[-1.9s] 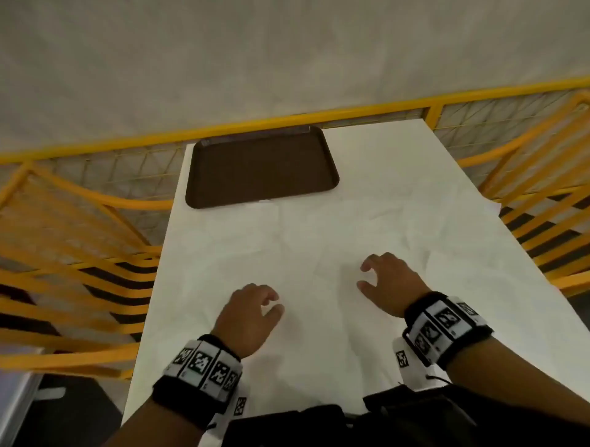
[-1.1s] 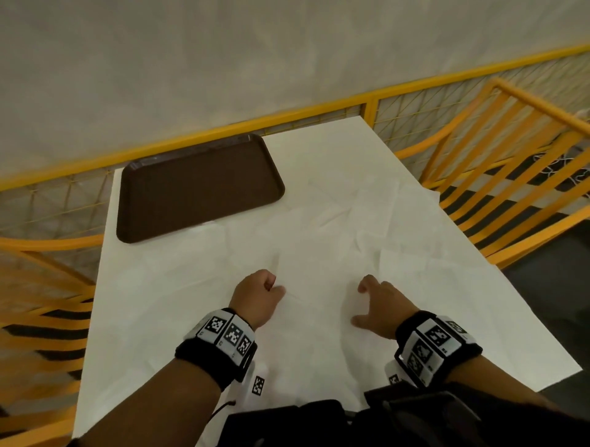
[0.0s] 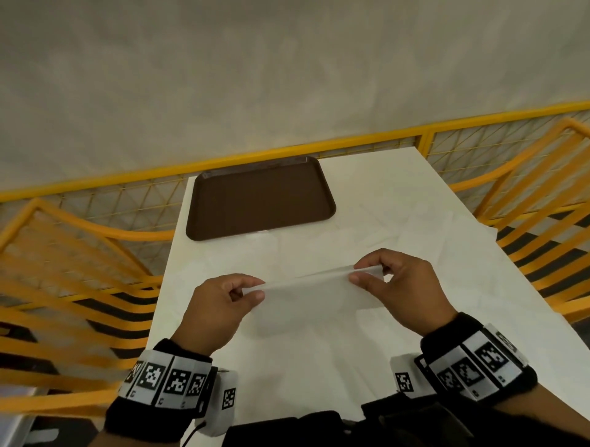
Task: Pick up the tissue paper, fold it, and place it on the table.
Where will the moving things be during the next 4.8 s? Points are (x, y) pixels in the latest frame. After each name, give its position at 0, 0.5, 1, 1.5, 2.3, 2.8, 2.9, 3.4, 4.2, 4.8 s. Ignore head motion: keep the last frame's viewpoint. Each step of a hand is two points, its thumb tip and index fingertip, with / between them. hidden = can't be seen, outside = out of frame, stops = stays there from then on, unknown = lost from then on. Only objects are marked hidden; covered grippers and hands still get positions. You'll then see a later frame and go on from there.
white tissue sheet: (312, 293) (308, 261) (309, 245) (313, 283) (302, 278) (289, 281) (289, 275) (291, 253) (217, 269) (218, 266)
left hand: (263, 291)/(266, 284) (252, 269)/(252, 245) (247, 260)/(248, 229) (241, 247)/(214, 208) (298, 285)/(291, 281) (274, 291)/(259, 255) (268, 290)/(261, 266) (264, 271)/(272, 258) (190, 280)/(199, 251) (190, 277)/(202, 247)
right hand: (350, 275)/(356, 272) (352, 258)/(352, 232) (363, 241)/(372, 197) (386, 234)/(370, 215) (314, 262)/(309, 260) (320, 254)/(318, 257) (320, 246)/(317, 254) (294, 239)/(295, 237) (260, 312)/(250, 273) (274, 332)/(263, 286)

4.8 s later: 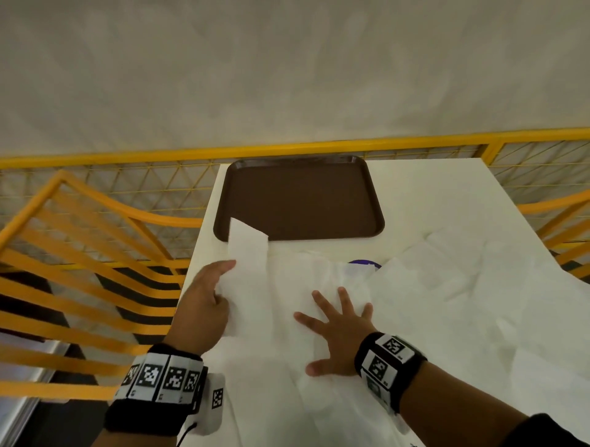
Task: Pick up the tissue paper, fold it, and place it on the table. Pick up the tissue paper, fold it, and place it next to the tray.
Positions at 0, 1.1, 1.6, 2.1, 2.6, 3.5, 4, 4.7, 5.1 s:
white tissue sheet: (247, 279) (324, 260) (331, 258) (333, 264) stops
left hand: (217, 295)/(234, 260) (284, 286)/(286, 260) (280, 303)/(268, 265) (263, 285)/(247, 273) (295, 383)/(298, 340) (285, 424)/(291, 366) (328, 416)/(343, 359) (328, 413)/(342, 357) (324, 439)/(321, 388)
right hand: (305, 370)/(296, 310) (360, 250)/(364, 240) (373, 246)/(376, 236) (351, 285)/(354, 275) (354, 367)/(332, 340) (332, 375)/(329, 347) (344, 285)/(341, 264) (356, 310)/(352, 287) (351, 358)/(347, 345)

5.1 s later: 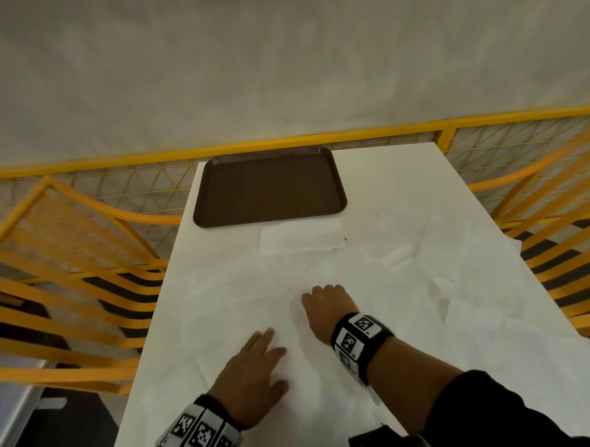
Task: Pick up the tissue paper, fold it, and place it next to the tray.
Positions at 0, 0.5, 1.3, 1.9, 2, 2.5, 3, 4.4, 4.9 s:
white tissue sheet: hidden (307, 291) (303, 287) (297, 262) (298, 263) (293, 264) (280, 258) (311, 276) (310, 285)
left hand: (291, 374)/(289, 337) (260, 422)/(268, 380) (280, 335)/(266, 285) (255, 244)/(264, 227) (253, 244)/(261, 230) (269, 257)/(284, 239) (247, 255)/(269, 221) (232, 254)/(252, 257) (264, 264)/(267, 249)
right hand: (315, 312)/(313, 303) (332, 305)/(323, 253) (321, 239)/(325, 236) (353, 247)/(338, 241) (343, 259)/(334, 248) (329, 246)/(341, 215) (340, 234)/(355, 224) (382, 240)/(370, 244) (347, 268)/(350, 243)

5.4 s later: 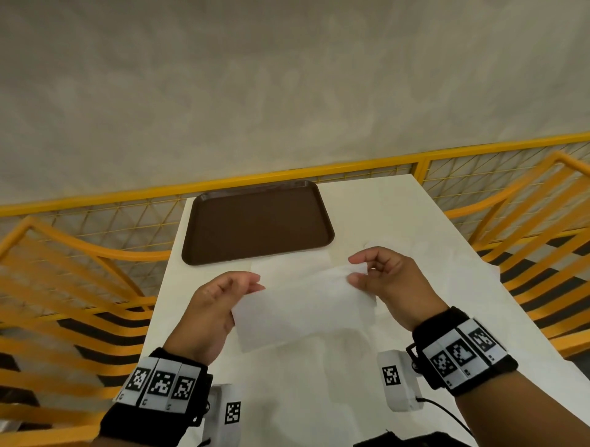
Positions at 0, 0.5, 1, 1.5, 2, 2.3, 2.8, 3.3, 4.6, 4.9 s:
white tissue sheet: (304, 306) (316, 317) (313, 312) (313, 290) (304, 319) (296, 300) (291, 266) stops
left hand: (246, 276)/(260, 280) (303, 318)/(294, 318) (271, 324)/(256, 316) (251, 276)/(251, 278) (262, 320)/(250, 304) (256, 303)/(260, 290) (255, 281)/(260, 261) (261, 281)/(253, 260) (275, 376)/(291, 346) (276, 374)/(281, 327)
right hand: (346, 279)/(349, 263) (326, 280)/(319, 270) (343, 265)/(349, 271) (356, 254)/(352, 257) (352, 312)/(356, 291) (338, 296)/(333, 288) (328, 261)/(319, 251) (326, 263)/(322, 251) (304, 345)/(314, 315) (315, 330)/(308, 319)

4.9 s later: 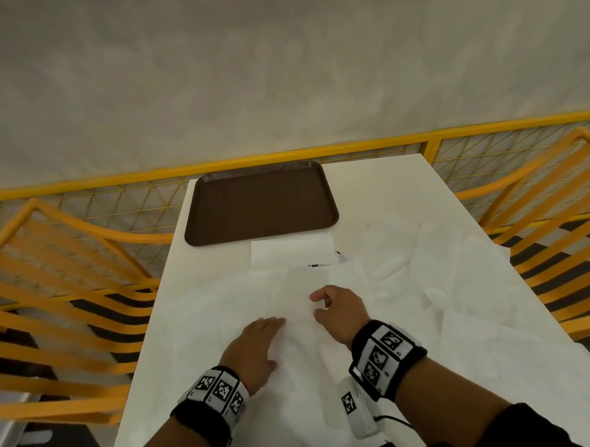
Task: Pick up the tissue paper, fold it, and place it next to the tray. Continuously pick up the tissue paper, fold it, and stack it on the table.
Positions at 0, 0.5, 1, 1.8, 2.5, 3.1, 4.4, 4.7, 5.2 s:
white tissue sheet: (309, 313) (317, 311) (324, 278) (304, 314) (299, 306) (289, 243) (293, 252) stops
white tissue sheet: hidden hidden hidden hidden hidden hidden (247, 323) (247, 323) (231, 331)
left hand: (279, 352)/(283, 307) (283, 317)/(261, 277) (279, 274)/(280, 257) (238, 290)/(238, 285) (255, 309)/(246, 292) (253, 253)/(257, 246) (267, 377)/(273, 342) (262, 378)/(251, 338) (235, 359)/(219, 310)
right hand: (318, 309)/(310, 298) (364, 298)/(344, 302) (378, 269)/(355, 236) (366, 273)/(356, 276) (346, 306)/(348, 291) (332, 238)/(320, 236) (313, 324)/(311, 316) (267, 343)/(278, 309) (263, 332)/(274, 330)

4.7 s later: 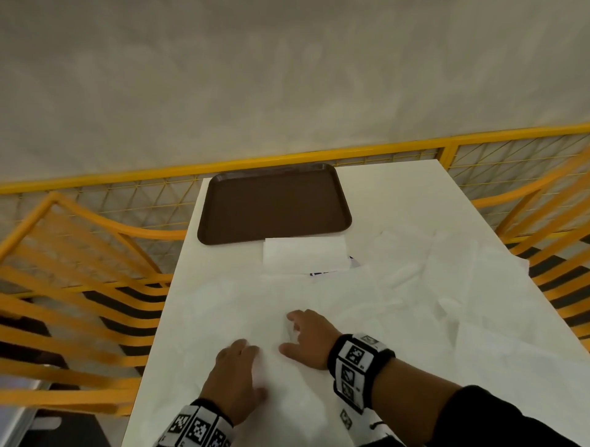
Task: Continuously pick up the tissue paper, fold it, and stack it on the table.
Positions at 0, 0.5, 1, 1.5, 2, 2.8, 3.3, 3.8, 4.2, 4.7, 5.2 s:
white tissue sheet: (254, 327) (242, 332) (262, 333) (283, 302) (304, 278) (310, 259) (311, 281) (307, 302) (306, 251) stops
left hand: (271, 381)/(261, 340) (244, 360)/(230, 310) (259, 346)/(260, 299) (267, 275)/(265, 267) (243, 247)/(255, 246) (240, 253)/(240, 250) (251, 262)/(242, 254) (256, 289)/(247, 282) (270, 256)/(270, 234) (272, 256)/(268, 245) (265, 299)/(272, 292)
right hand: (277, 346)/(288, 312) (273, 335)/(284, 334) (282, 325)/(290, 326) (313, 269)/(318, 259) (363, 248)/(357, 259) (370, 248)/(361, 226) (366, 252)/(366, 238) (347, 289)/(358, 286) (342, 255)/(354, 242) (336, 252)/(335, 250) (308, 300)/(309, 290)

